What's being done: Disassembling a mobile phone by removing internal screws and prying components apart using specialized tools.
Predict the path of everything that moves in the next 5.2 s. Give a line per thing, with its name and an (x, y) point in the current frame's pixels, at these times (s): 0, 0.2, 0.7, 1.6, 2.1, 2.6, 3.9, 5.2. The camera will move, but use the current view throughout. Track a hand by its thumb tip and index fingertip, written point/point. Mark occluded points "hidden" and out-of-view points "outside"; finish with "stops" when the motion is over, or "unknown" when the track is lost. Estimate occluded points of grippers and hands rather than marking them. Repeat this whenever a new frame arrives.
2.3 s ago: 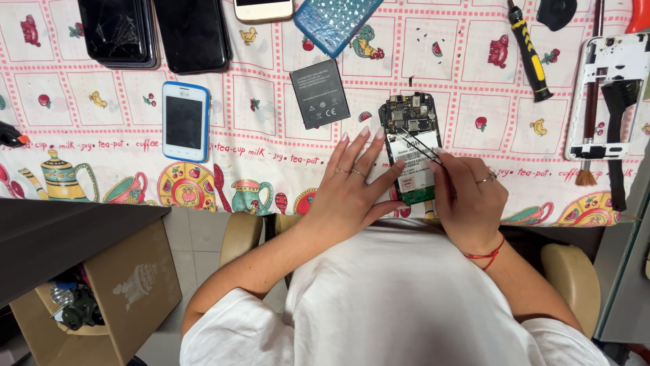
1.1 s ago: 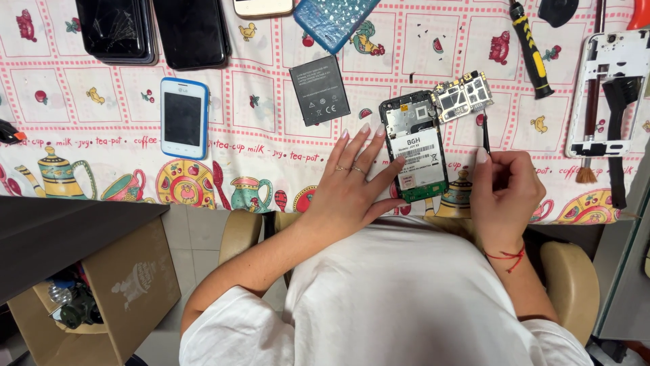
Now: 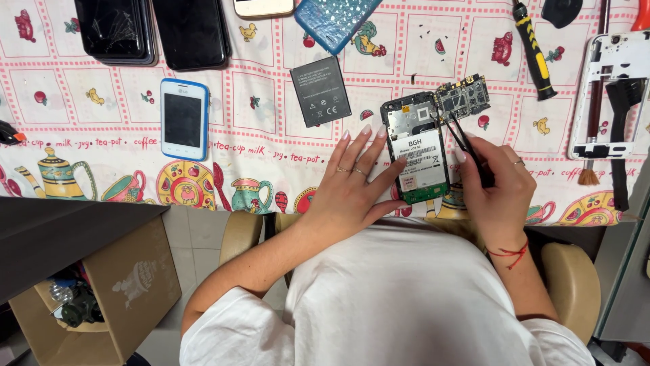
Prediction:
black tweezers: (464, 145) (461, 144) (461, 155) (466, 151) (456, 156) (438, 160) (436, 162) (449, 161)
opened phone chassis with white label: (416, 148) (416, 148) (416, 148) (428, 156) stops
left hand: (406, 205)/(405, 161) (406, 206)/(405, 161) (405, 201)/(408, 161) (393, 197)/(418, 187) (402, 201)/(414, 179) (407, 202)/(415, 180) (408, 201)/(418, 175) (407, 199)/(414, 172)
right hand: (464, 153)/(469, 139) (467, 156)/(469, 140) (466, 160)/(468, 148) (473, 154)/(476, 157) (464, 162)/(467, 162) (449, 167)/(453, 169) (445, 169)/(448, 171) (454, 168)/(459, 165)

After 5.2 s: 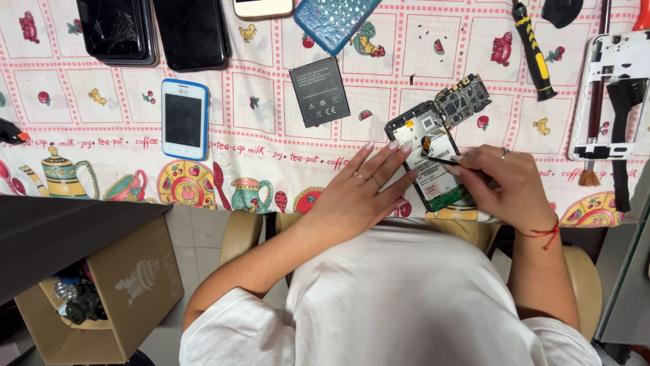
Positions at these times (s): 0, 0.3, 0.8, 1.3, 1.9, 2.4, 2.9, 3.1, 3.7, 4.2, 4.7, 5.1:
black tweezers: (450, 162) (450, 162) (449, 164) (448, 165) (449, 166) (475, 160) (517, 131) stops
squeeze bottle with needle tip: hidden hidden hidden hidden hidden hidden hidden hidden hidden (540, 16) (501, 169) (509, 166)
right hand: (455, 168)/(460, 166) (457, 167)/(461, 165) (457, 170)/(464, 167) (453, 174)/(456, 170) (456, 174)/(459, 169) (471, 166)/(478, 158) (521, 146)/(527, 126) (529, 142)/(528, 130) (561, 13)/(594, 20) (513, 35)/outside (481, 176)/(503, 152) (498, 161)/(513, 152)

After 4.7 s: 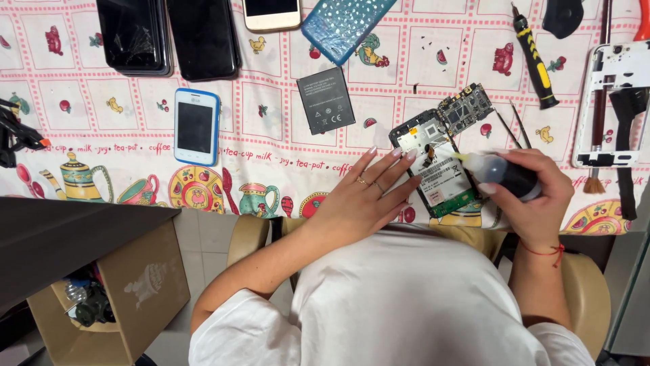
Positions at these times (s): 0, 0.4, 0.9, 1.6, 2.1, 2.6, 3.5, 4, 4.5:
squeeze bottle with needle tip: (506, 175) (514, 172) (510, 174) (526, 164) (525, 42) (462, 6) stops
black cleaning brush: (623, 144) (623, 144) (623, 144) (623, 144) (623, 144) (623, 144) outside (496, 159) (454, 148)
left hand: (408, 205)/(419, 178) (406, 204)/(419, 178) (406, 204)/(418, 177) (407, 204)/(419, 177) (411, 204)/(423, 179) (417, 223)/(428, 177) (409, 213)/(448, 176) (408, 215)/(440, 167) (403, 216)/(438, 167)
right hand: (486, 182)/(507, 158) (502, 167)/(518, 158) (496, 169)/(515, 160) (535, 173)/(541, 138) (531, 61)/(552, 2) unknown

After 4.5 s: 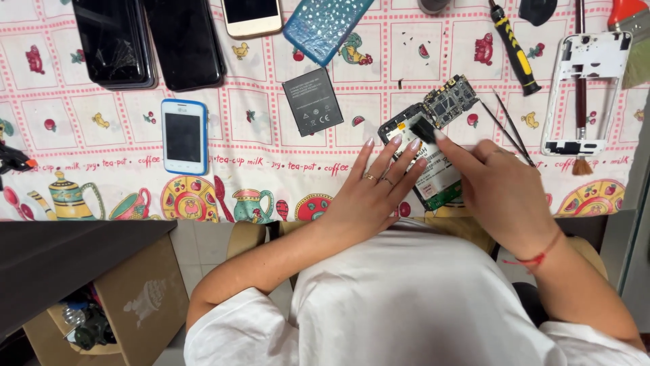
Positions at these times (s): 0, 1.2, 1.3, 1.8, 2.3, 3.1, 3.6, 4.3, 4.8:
black cleaning brush: (439, 142) (435, 150) (454, 151) (439, 154) (429, 146) (457, 160) (649, 139) (615, 155) (615, 155)
flat black pry tool: (537, 9) (537, 9) (537, 9) (537, 9) (537, 9) (537, 9) (537, 9) (537, 9) (550, 9)
right hand: (476, 179)/(445, 141) (465, 185)/(445, 154) (474, 174)/(457, 144) (471, 187)/(452, 156) (462, 178)/(441, 149) (488, 190)/(471, 161) (634, 163)/(638, 138) (511, 133)/(528, 121) unknown

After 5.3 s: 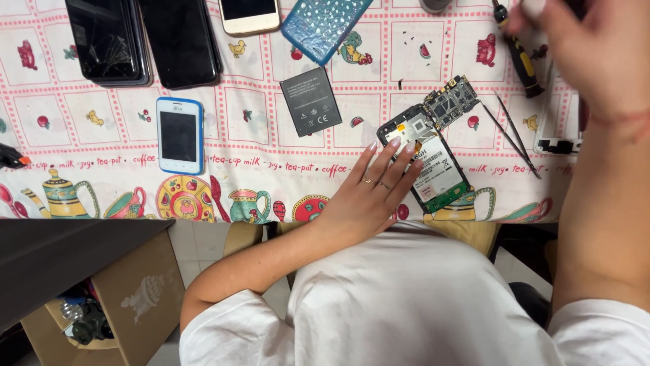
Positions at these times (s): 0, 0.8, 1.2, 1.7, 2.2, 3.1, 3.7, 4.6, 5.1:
flat black pry tool: (569, 8) (459, 127) (461, 123) (458, 120) (446, 126) (451, 127) (450, 130) (446, 132) (441, 132)
left hand: (392, 213)/(419, 164) (402, 180)/(424, 165) (403, 180)/(424, 166) (402, 181)/(424, 165) (402, 181)/(424, 166) (395, 181)/(420, 161) stops
right hand: (515, 18)/(514, 42) (442, 129)/(463, 121) (443, 129)/(454, 117) (440, 127)/(446, 114) (429, 132)/(442, 121) (434, 133)/(460, 126) (432, 134)/(448, 140) (433, 134)/(451, 141) (428, 135)/(443, 141)

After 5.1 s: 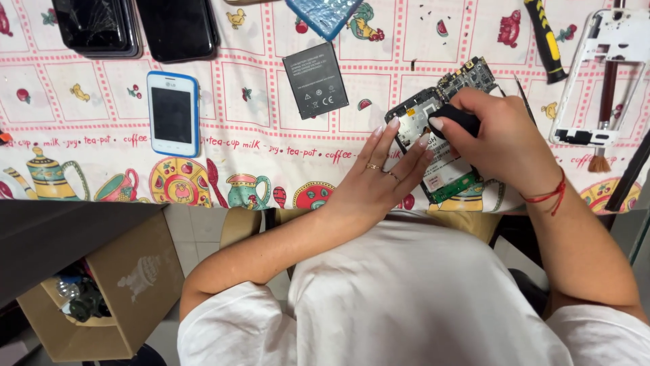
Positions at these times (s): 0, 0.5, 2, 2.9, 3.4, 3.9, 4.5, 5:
flat black pry tool: (455, 120) (456, 120) (453, 120) (457, 116) (454, 118) (493, 114) (505, 143) (422, 186)
left hand: (401, 175)/(430, 155) (401, 174)/(431, 155) (402, 172)/(430, 154) (401, 174)/(431, 154) (397, 176)/(431, 155) (390, 176)/(431, 154) (419, 221)/(437, 159) (408, 181)/(405, 175)
right hand: (440, 123)/(456, 130) (444, 123)/(462, 133) (441, 124)/(458, 127) (445, 123)/(464, 126) (444, 121)/(459, 123) (474, 111)/(482, 129) (503, 137)/(494, 150) (429, 176)/(411, 195)

